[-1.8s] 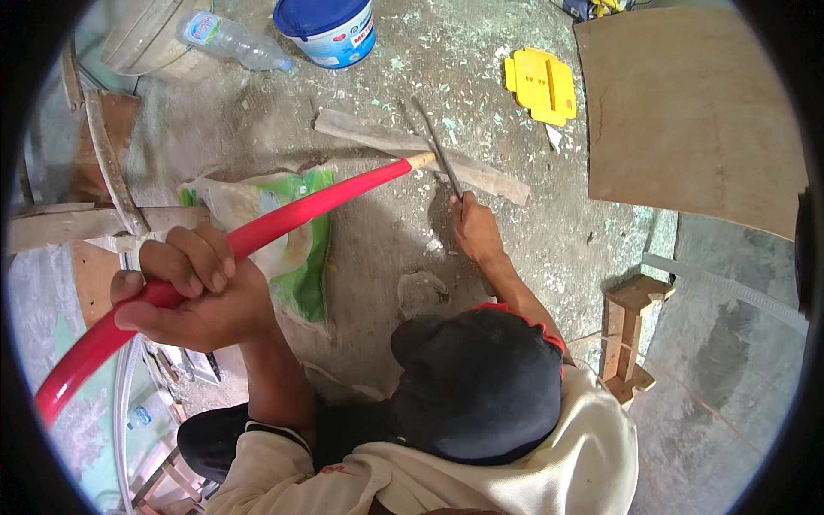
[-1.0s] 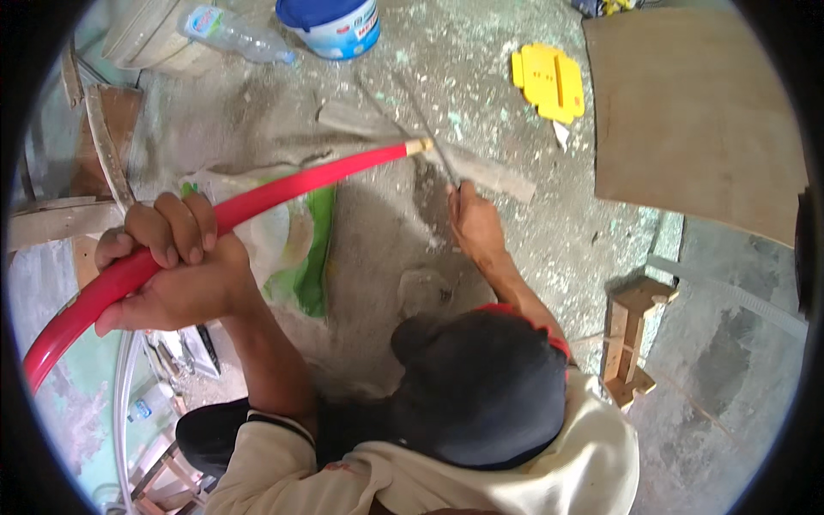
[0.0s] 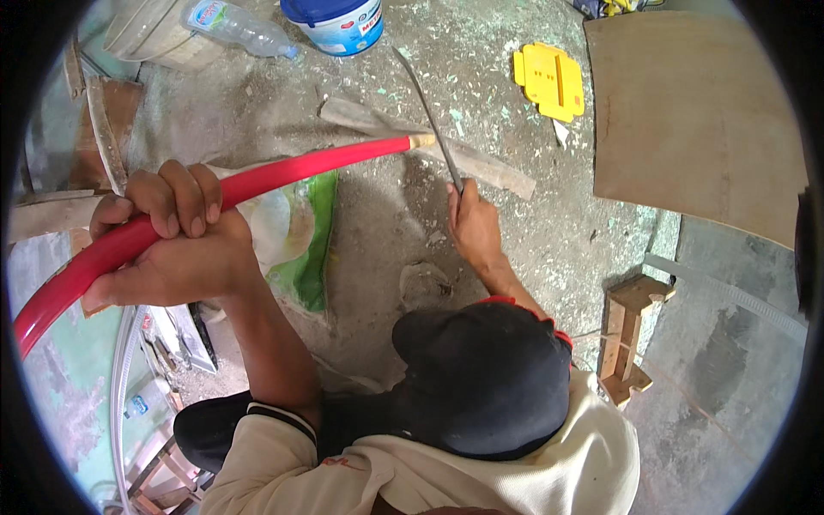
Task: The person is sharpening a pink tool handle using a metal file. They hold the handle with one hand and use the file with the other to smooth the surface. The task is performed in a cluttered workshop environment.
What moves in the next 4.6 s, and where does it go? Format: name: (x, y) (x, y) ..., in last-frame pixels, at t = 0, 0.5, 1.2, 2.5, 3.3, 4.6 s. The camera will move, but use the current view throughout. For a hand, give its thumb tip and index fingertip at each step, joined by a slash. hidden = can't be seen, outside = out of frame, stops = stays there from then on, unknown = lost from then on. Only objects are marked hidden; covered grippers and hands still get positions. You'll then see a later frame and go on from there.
pink-red wooden tool handle: (233, 191) (245, 207) (244, 216) (246, 207) (241, 197) (249, 220)
left hand: (83, 310)/(126, 211) (94, 334)/(154, 256) (97, 337)/(159, 269) (95, 339)/(157, 254) (83, 306)/(158, 238) (103, 321)/(176, 266)

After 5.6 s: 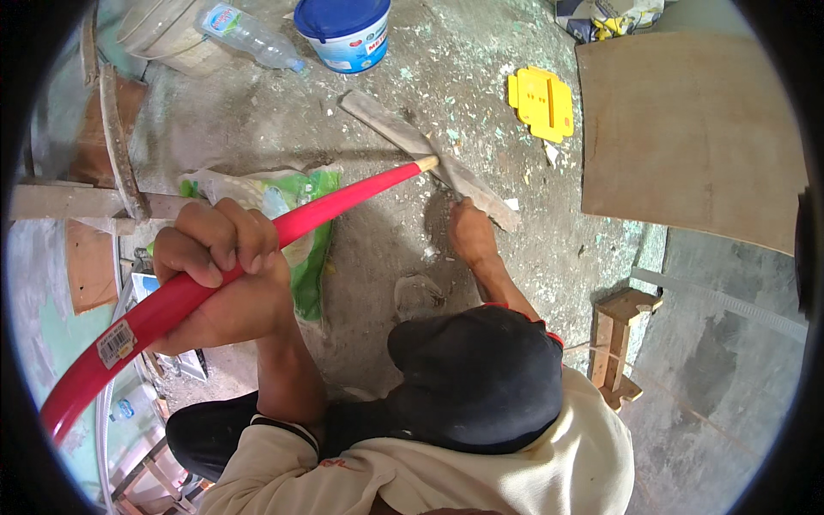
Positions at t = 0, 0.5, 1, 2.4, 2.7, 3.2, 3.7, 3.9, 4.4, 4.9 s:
pink-red wooden tool handle: (282, 230) (273, 232) (269, 223) (287, 238) (289, 238) (292, 244) stops
long metal blade (file or machete): (444, 169) (447, 141) (444, 148) (440, 156) (438, 162) (450, 156) (471, 145) (441, 155) (454, 161) (456, 148)
left hand: (131, 356)/(207, 275) (125, 349)/(199, 274) (118, 302)/(197, 266) (135, 340)/(218, 291) (147, 366)/(218, 289) (149, 375)/(223, 294) (156, 374)/(230, 305) (160, 379)/(233, 308) (160, 378)/(233, 314) (154, 372)/(227, 308)

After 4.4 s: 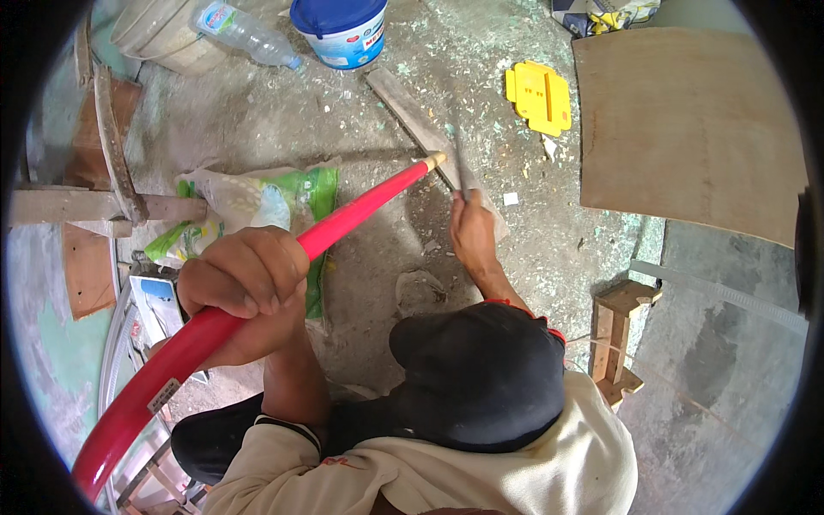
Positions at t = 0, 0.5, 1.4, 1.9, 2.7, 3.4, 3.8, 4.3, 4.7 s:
pink-red wooden tool handle: (309, 245) (304, 243) (290, 216) (282, 221) (196, 230) (257, 129) (293, 95) (279, 128) (276, 134)
long metal blade (file or machete): (460, 154) (462, 142) (458, 149) (451, 136) (453, 120) (494, 144) (451, 144) (441, 123) (446, 135)
left hand: (166, 379)/(242, 311) (159, 372)/(235, 304) (137, 316)/(212, 249) (132, 312)/(212, 261) (82, 404)/(77, 315) (65, 243)/(159, 125) (61, 186)/(190, 54) (80, 252)/(175, 122) (89, 249)/(179, 132)
right hand: (457, 197)/(463, 203) (461, 196)/(470, 204) (465, 197)/(474, 201) (455, 186)/(463, 195) (484, 155)/(484, 146) (486, 204)/(488, 198) (458, 197)/(462, 209) (455, 186)/(458, 195) (458, 191)/(464, 198)

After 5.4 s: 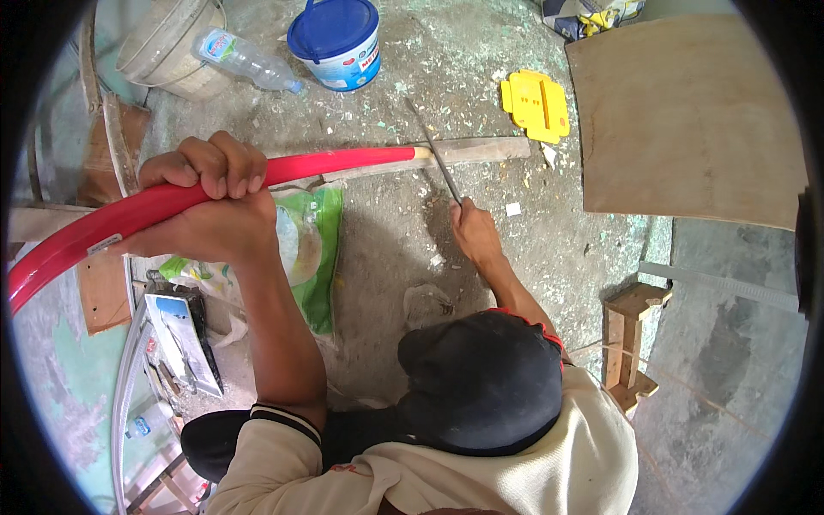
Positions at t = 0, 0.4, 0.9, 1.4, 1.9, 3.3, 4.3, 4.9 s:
pink-red wooden tool handle: (270, 171) (271, 183) (262, 185) (260, 173) (250, 168) (266, 187) (281, 206) (282, 209)
long metal blade (file or machete): (436, 154) (435, 153) (439, 135) (432, 147) (437, 137) (431, 151) (438, 151) (447, 153)
left hand: (111, 278)/(187, 177) (115, 292)/(189, 200) (112, 292)/(180, 198) (114, 282)/(179, 174) (106, 274)/(170, 167) (101, 241)/(191, 218) (124, 300)/(212, 247) (124, 296)/(209, 246)

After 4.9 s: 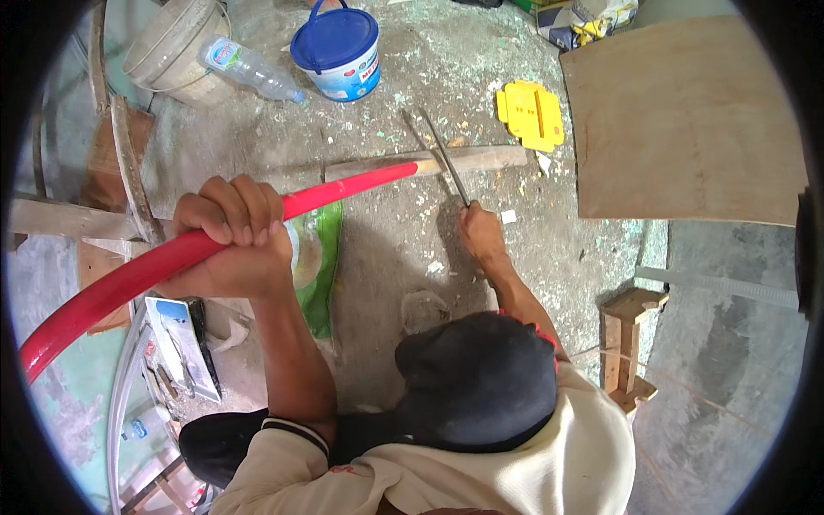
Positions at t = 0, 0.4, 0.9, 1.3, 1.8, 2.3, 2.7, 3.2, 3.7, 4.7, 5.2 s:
pink-red wooden tool handle: (286, 206) (273, 211) (262, 208) (258, 192) (269, 196) (256, 196) (262, 188) (263, 207) (267, 207) (266, 202) (271, 207)
long metal blade (file or machete): (447, 160) (436, 144) (434, 155) (437, 143) (431, 156) (438, 138) (437, 163) (429, 152) (423, 150) (434, 159) (438, 160)
left hand: (130, 283)/(215, 238) (128, 292)/(208, 241) (137, 238)/(194, 239) (124, 230)/(191, 211) (129, 239)/(199, 221) (129, 232)/(191, 214) (134, 223)/(194, 202) (131, 229)/(199, 246) (136, 223)/(202, 250) (137, 209)/(204, 235) (153, 203)/(209, 256)

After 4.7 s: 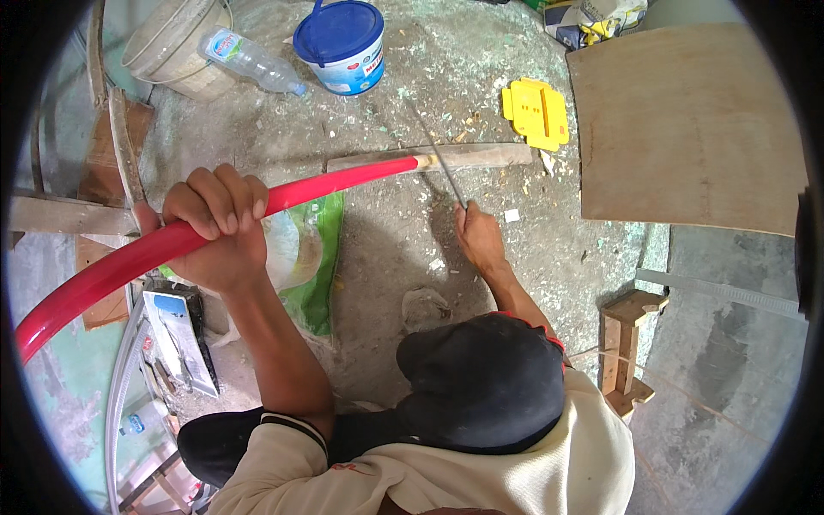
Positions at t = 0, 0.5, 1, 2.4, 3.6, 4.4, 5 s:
pink-red wooden tool handle: (272, 201) (277, 207) (280, 217) (291, 223) (280, 215) (264, 209) (279, 206)
long metal blade (file or machete): (440, 158) (445, 160) (453, 141) (455, 154) (442, 162) (439, 154) (439, 163)
left hand: (137, 206)/(206, 235) (154, 200)/(212, 256) (156, 208)/(218, 272) (161, 224)/(228, 288) (138, 243)/(213, 255) (125, 274)/(192, 237) (132, 262)/(206, 245)

